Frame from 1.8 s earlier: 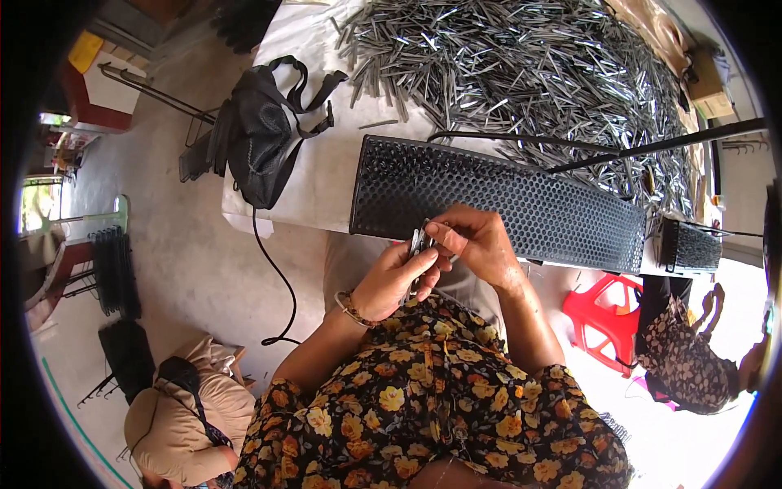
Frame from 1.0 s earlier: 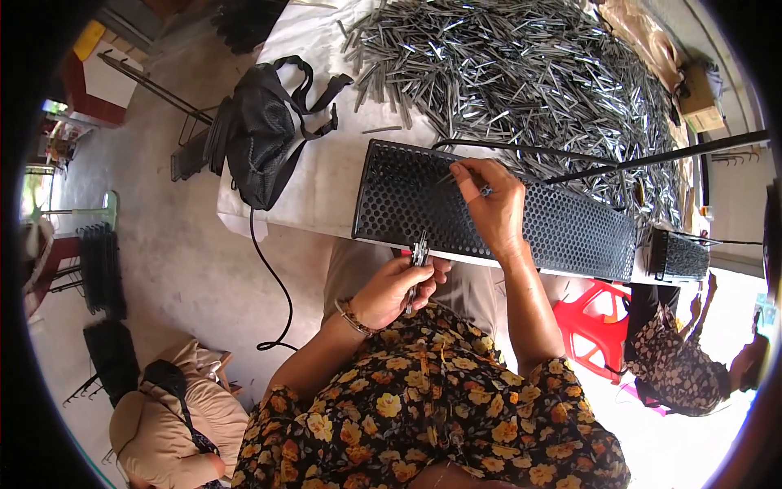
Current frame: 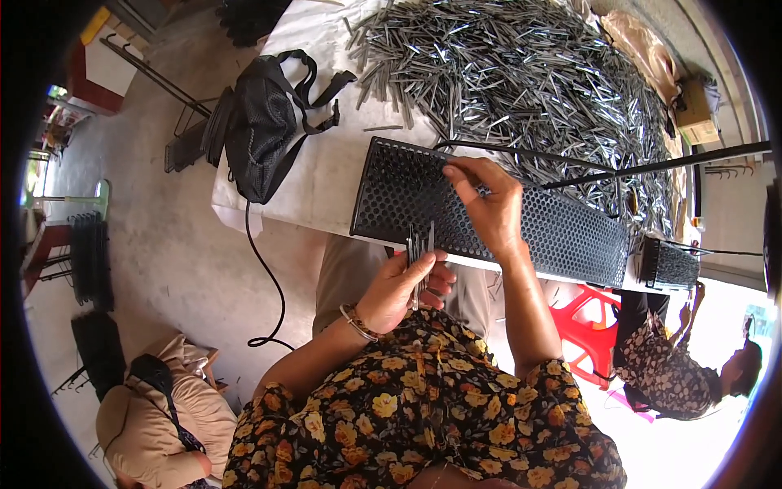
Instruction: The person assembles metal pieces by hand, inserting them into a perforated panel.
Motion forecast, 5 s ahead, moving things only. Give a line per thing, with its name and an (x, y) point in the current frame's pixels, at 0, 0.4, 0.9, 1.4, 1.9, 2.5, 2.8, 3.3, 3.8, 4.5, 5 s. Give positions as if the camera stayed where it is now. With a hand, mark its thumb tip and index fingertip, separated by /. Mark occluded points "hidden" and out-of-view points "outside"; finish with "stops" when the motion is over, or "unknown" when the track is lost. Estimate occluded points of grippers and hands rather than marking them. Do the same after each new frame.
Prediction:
bundle of thin metal strips: (418, 254) (422, 259) (424, 256) (426, 259) (427, 258) (436, 262) stops
left hand: (428, 255)/(446, 258) (433, 261)/(448, 262) (438, 263)/(454, 263) (436, 260)/(452, 264) (432, 258)/(449, 267) (445, 266)/(458, 265) (443, 269)/(458, 271) (449, 267)/(465, 268) (441, 261)/(458, 264) (446, 262)/(455, 262) (445, 268)/(461, 268)
right hand: (450, 172)/(453, 163) (433, 183)/(438, 167) (445, 234)/(446, 220) (473, 172)/(477, 163) (463, 195)/(468, 183) (487, 179)/(488, 169) (471, 185)/(476, 172) (454, 244)/(454, 239) (470, 233)/(468, 224) (466, 233)/(464, 226) (496, 184)/(494, 178)

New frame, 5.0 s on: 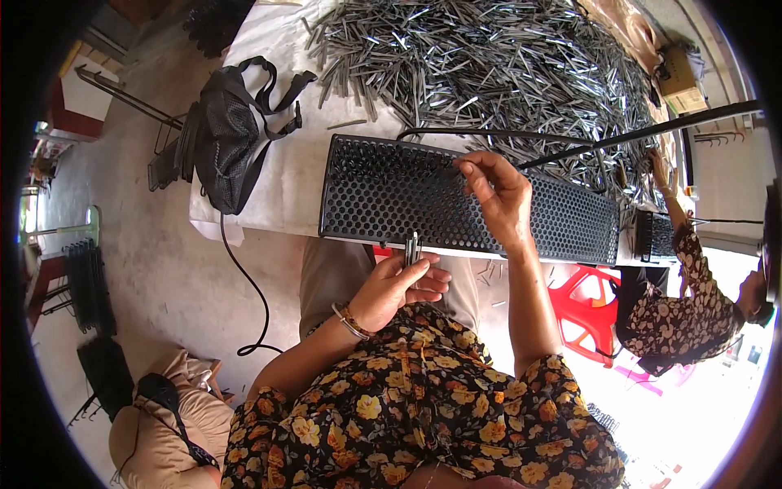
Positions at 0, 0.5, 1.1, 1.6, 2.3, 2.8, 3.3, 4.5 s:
right hand: (465, 169)/(463, 162) (464, 168)/(463, 159) (455, 176)/(456, 167) (426, 236)/(426, 229) (478, 168)/(480, 159) (478, 170)/(479, 163) (436, 237)/(434, 229) (453, 183)/(457, 168)

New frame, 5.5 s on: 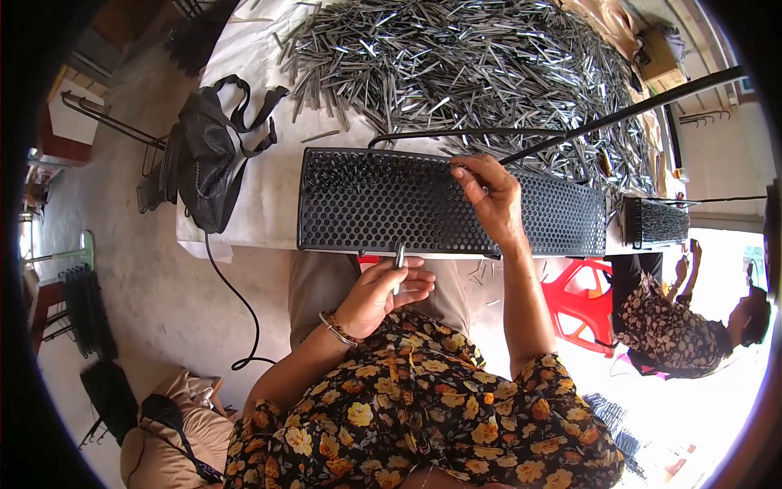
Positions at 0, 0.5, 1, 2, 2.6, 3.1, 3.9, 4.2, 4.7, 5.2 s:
bundle of thin metal strips: (398, 263) (401, 261) (397, 258) (387, 253) (383, 245) (380, 239) (390, 245) (390, 237) (394, 239) hidden
right hand: (457, 174)/(457, 163) (459, 178)/(455, 166) (450, 188)/(447, 173) (393, 235)/(390, 228) (401, 169)/(402, 155) (393, 174)/(397, 161) (393, 216)/(391, 210) (403, 181)/(405, 165) (389, 184)/(396, 168) (409, 196)/(406, 182)

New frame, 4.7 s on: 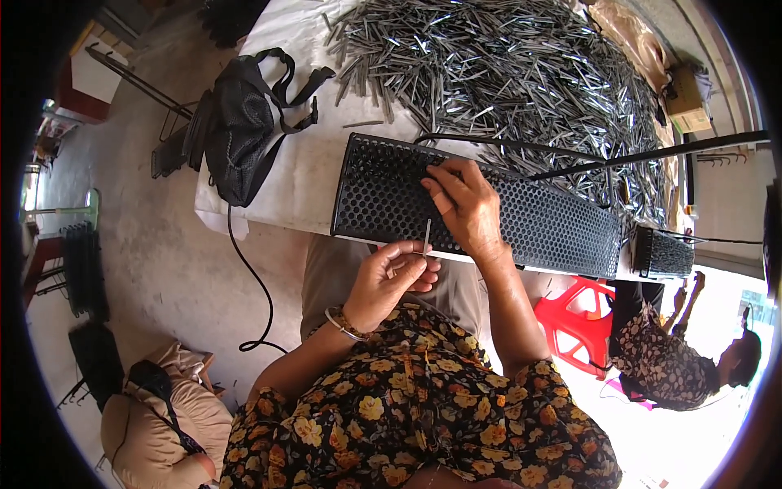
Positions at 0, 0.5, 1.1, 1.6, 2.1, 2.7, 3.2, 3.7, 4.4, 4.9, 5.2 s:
left hand: (421, 262)/(428, 249) (423, 260)/(429, 245) (355, 194)/(361, 182) (410, 90)/(378, 94) (437, 95)/(388, 67) (426, 98)/(382, 64) (420, 103)/(370, 70) (385, 89)/(354, 68) (360, 76)/(352, 67) (386, 98)/(363, 76) (384, 96)/(363, 82)
right hand: (430, 183)/(438, 168) (449, 197)/(448, 183) (447, 175)/(452, 162) (448, 186)/(450, 175) (457, 226)/(460, 215) (463, 226)/(465, 216) (468, 230)/(469, 222) (465, 227)/(467, 219) (456, 225)/(462, 219) stops

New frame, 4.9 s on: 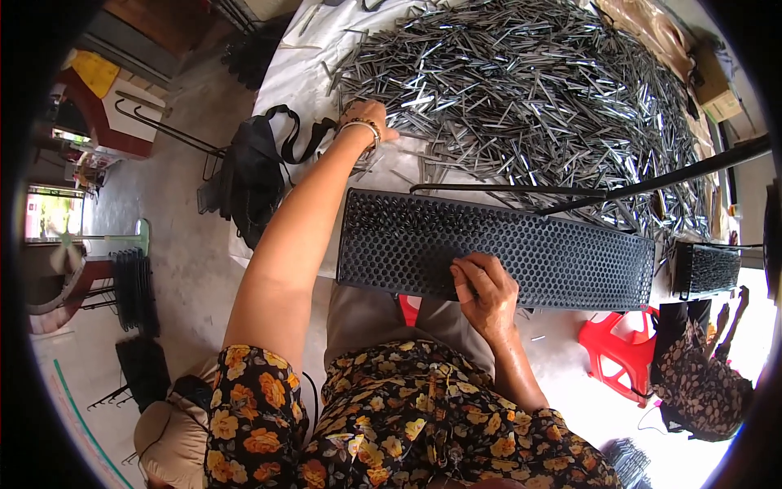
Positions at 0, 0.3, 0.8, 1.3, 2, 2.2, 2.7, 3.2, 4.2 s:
thick bundle of metal strips: hidden hidden hidden (361, 134) (358, 111) (372, 117) (341, 105) (402, 293) (391, 306)
left hand: (396, 138)/(373, 117) (394, 135)/(374, 122) (381, 140)/(364, 132) (371, 112)/(371, 117) (383, 109)/(374, 108) (388, 116)/(378, 113) (338, 63)/(337, 80) (420, 312)/(421, 312) (404, 312)/(419, 309)
right hand: (457, 269)/(461, 262) (456, 270)/(461, 263) (455, 269)/(460, 263) (457, 268)/(461, 261) (460, 269)/(462, 262) (460, 269)/(461, 262) (458, 272)/(461, 268) (431, 272)/(418, 267) (433, 230)/(432, 222)

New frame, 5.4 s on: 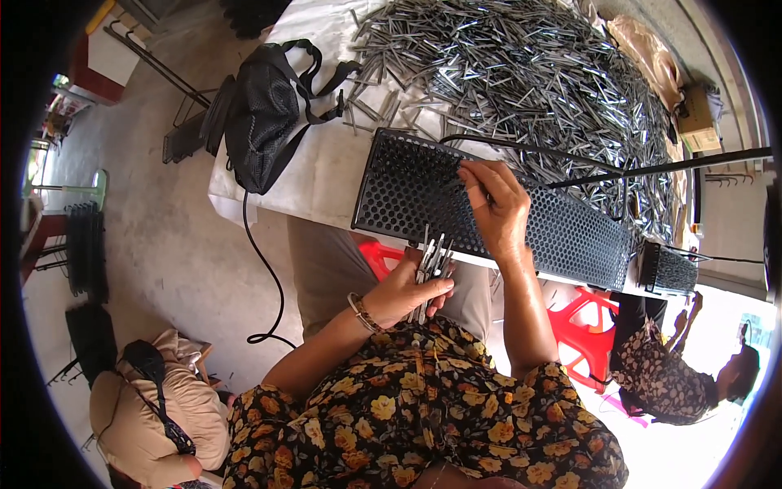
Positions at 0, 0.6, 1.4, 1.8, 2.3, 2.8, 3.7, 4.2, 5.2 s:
single thin metal strip: hidden hidden hidden hidden (458, 243) (471, 185) hidden hidden hidden
right hand: (465, 175)/(466, 164) (443, 190)/(445, 172) (477, 179)/(480, 173) (457, 189)/(462, 177) (467, 215)/(467, 217) (481, 177)/(483, 171) (468, 190)/(469, 179) (473, 189)/(477, 176) (498, 180)/(502, 171)

